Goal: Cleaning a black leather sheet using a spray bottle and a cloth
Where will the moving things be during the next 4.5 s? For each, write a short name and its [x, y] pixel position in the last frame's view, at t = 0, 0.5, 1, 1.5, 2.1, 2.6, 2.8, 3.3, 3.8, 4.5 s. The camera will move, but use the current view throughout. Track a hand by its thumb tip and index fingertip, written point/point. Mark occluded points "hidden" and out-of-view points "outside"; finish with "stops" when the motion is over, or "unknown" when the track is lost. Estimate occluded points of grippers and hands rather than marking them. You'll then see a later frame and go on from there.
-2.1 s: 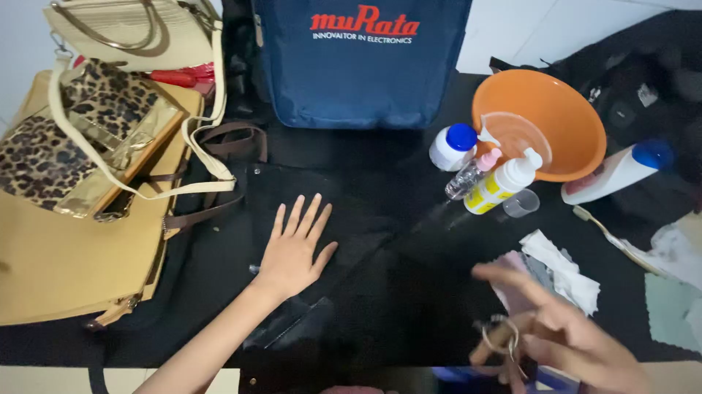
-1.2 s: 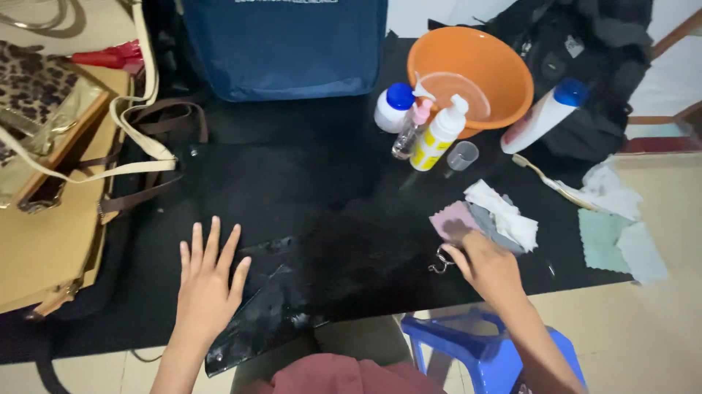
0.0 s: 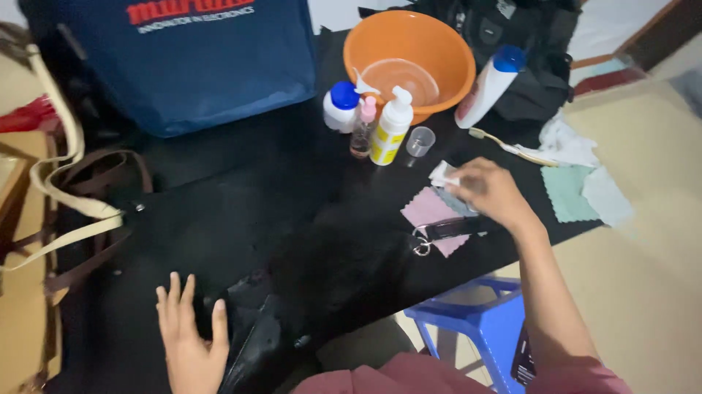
white wiping cloth: [466, 181] [496, 185] [533, 178] [306, 271] [120, 384] [149, 328] [134, 263] [100, 231] [53, 250] [72, 249]
clear spray bottle with pink nozzle: [363, 129] [363, 129] [363, 129] [363, 129] [356, 144] [342, 167] [332, 158] [283, 190] [180, 213] [186, 200]
brown fabric bag strap: [107, 175] [107, 175] [107, 175] [107, 175] [107, 175] [107, 175] [107, 175] [80, 167] [85, 174] [85, 174]
cream handbag strap: [97, 222] [97, 222] [97, 222] [97, 222] [97, 222] [97, 222] [97, 222] [56, 214] [42, 231] [42, 231]
left hand: [219, 307]/[192, 278] [219, 305]/[190, 277] [214, 307]/[186, 279] [322, 301]/[328, 279] outside/[111, 355] [125, 354]/[134, 320] [113, 279]/[124, 260] [70, 230]/[93, 220] [20, 240]/[42, 217] [36, 235]/[62, 213]
right hand: [447, 189]/[447, 180] [504, 192]/[506, 194] [525, 167]/[521, 176] [302, 269]/[290, 251] [353, 119]/[372, 121] [312, 166]/[329, 150] [313, 151]/[320, 139] [243, 164]/[234, 168] [153, 233]/[103, 206] [158, 218]/[119, 194]

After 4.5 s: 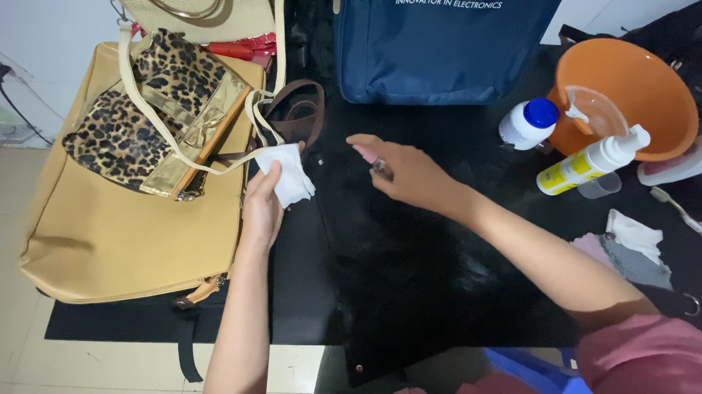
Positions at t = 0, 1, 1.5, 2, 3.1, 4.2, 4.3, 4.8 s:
clear spray bottle with pink nozzle: [377, 164] [434, 166] [473, 166] [494, 169] [537, 194] [447, 223] [437, 237] [411, 231]
left hand: [283, 156]/[295, 143] [287, 153]/[294, 143] [288, 153]/[293, 146] [289, 156]/[297, 145] [300, 158]/[297, 150] [293, 161]/[296, 152] stops
right hand: [375, 174]/[351, 142] [424, 176]/[414, 147] [456, 170]/[448, 132] [473, 173]/[470, 138] [514, 188]/[522, 162] [426, 227]/[413, 192] [419, 242]/[403, 211] [395, 236]/[375, 209]

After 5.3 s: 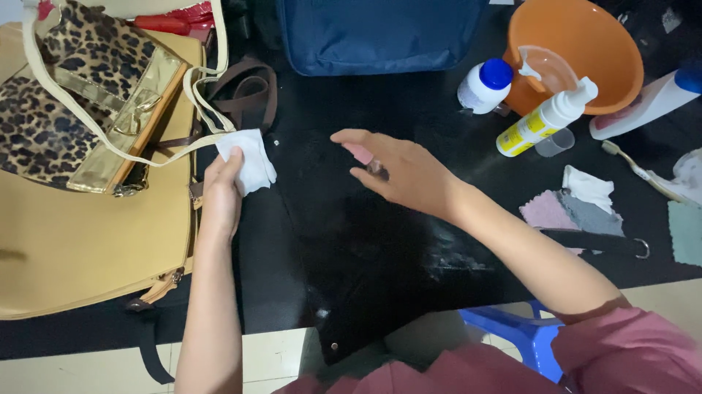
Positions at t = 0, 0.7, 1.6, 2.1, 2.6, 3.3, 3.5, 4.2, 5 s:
white wiping cloth: [249, 161] [245, 160] [248, 162] [247, 158] [279, 163] [406, 77] [329, 153] [304, 144] [309, 140]
clear spray bottle with pink nozzle: [371, 163] [410, 132] [504, 128] [442, 74] [424, 68] stops
left hand: [242, 144]/[246, 135] [236, 141]/[240, 133] [239, 143]/[244, 134] [235, 145]/[257, 138] [278, 151]/[272, 143] [256, 163]/[260, 160] [247, 152]/[257, 144] [276, 162]/[270, 137] [273, 163]/[268, 139]
right hand: [350, 169]/[331, 133] [389, 139]/[378, 115] [480, 123]/[484, 99] [453, 32]/[458, 35] [415, 99]/[425, 71] [380, 128]/[388, 88] [306, 202]/[303, 162] [292, 174]/[283, 150] [277, 163]/[280, 134]

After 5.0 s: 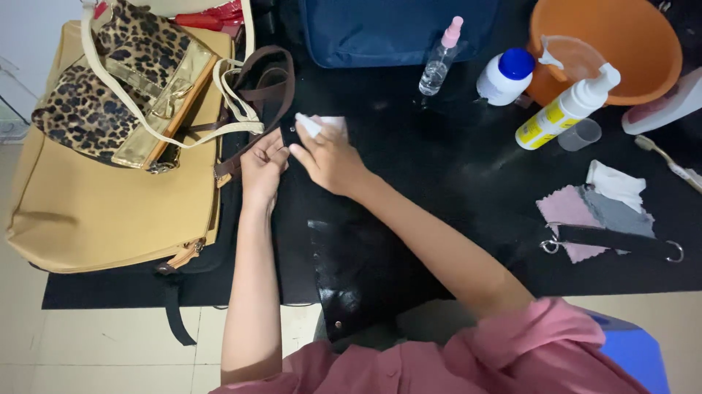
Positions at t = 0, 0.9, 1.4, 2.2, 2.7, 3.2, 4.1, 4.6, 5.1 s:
white wiping cloth: [322, 127] [318, 190] [302, 186] [325, 227] [317, 229] [329, 223] [361, 225] [318, 153] [342, 119]
left hand: [290, 149]/[286, 127] [284, 136]/[288, 126] [294, 147]/[287, 128] [292, 146]/[287, 128] [292, 146]/[285, 128] [292, 145]/[285, 127] [296, 149]/[288, 129] [294, 153]/[286, 127] [293, 154]/[289, 130]
right hand: [292, 148]/[296, 121] [317, 223]/[309, 216] [297, 223]/[286, 187] [336, 270]/[310, 250] [319, 276]/[297, 249] [330, 268]/[309, 243] [373, 257]/[350, 239] [296, 189]/[289, 157] [301, 132]/[319, 106]

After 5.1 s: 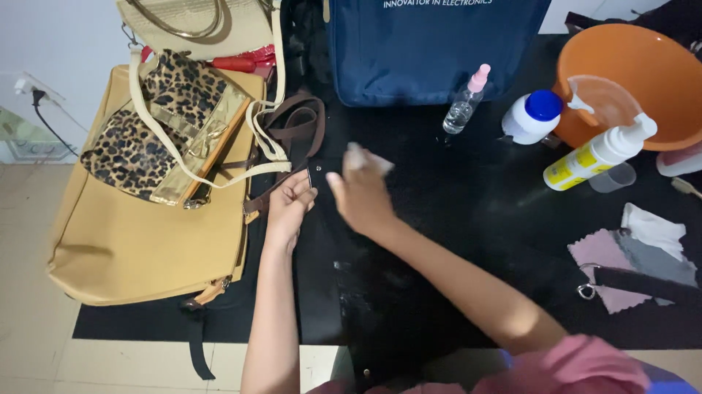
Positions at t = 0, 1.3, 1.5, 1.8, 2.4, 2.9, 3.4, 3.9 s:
white wiping cloth: [369, 161] [336, 176] [356, 204] [434, 157] [405, 210] [384, 184] [507, 151] [403, 234]
left hand: [318, 192]/[315, 169] [298, 177]/[311, 172] [296, 174]/[314, 174] [325, 188]/[319, 171] stops
right hand: [328, 173]/[346, 148] [298, 214]/[314, 170] [343, 253]/[338, 213] [393, 182]/[415, 150] [390, 245]/[384, 217] [351, 211]/[365, 199] [469, 171]/[490, 146] [394, 277]/[374, 246]

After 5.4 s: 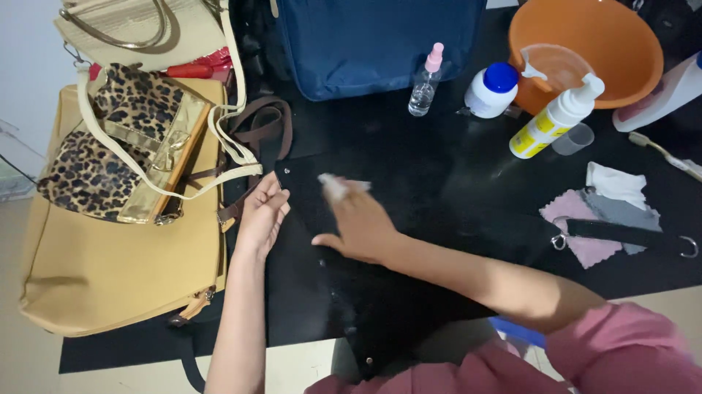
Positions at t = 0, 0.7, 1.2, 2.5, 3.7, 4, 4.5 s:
black leather sheet: [393, 243] [390, 243] [392, 243] [390, 246] [387, 244] [384, 252] [393, 261]
white wiping cloth: [342, 186] [344, 161] [337, 173] [377, 156] [362, 244] [480, 161] [396, 186]
left hand: [288, 194]/[285, 171] [288, 194]/[286, 167] [287, 195]/[285, 172] [290, 200]/[288, 214] [299, 210]/[288, 216] [299, 214]/[275, 220] [298, 219]/[294, 222]
right hand: [312, 244]/[326, 186] [301, 188]/[331, 154] [311, 211]/[327, 171] [349, 196]/[366, 153] [362, 285]/[349, 263] [513, 125]/[506, 119] [374, 223]/[371, 189]

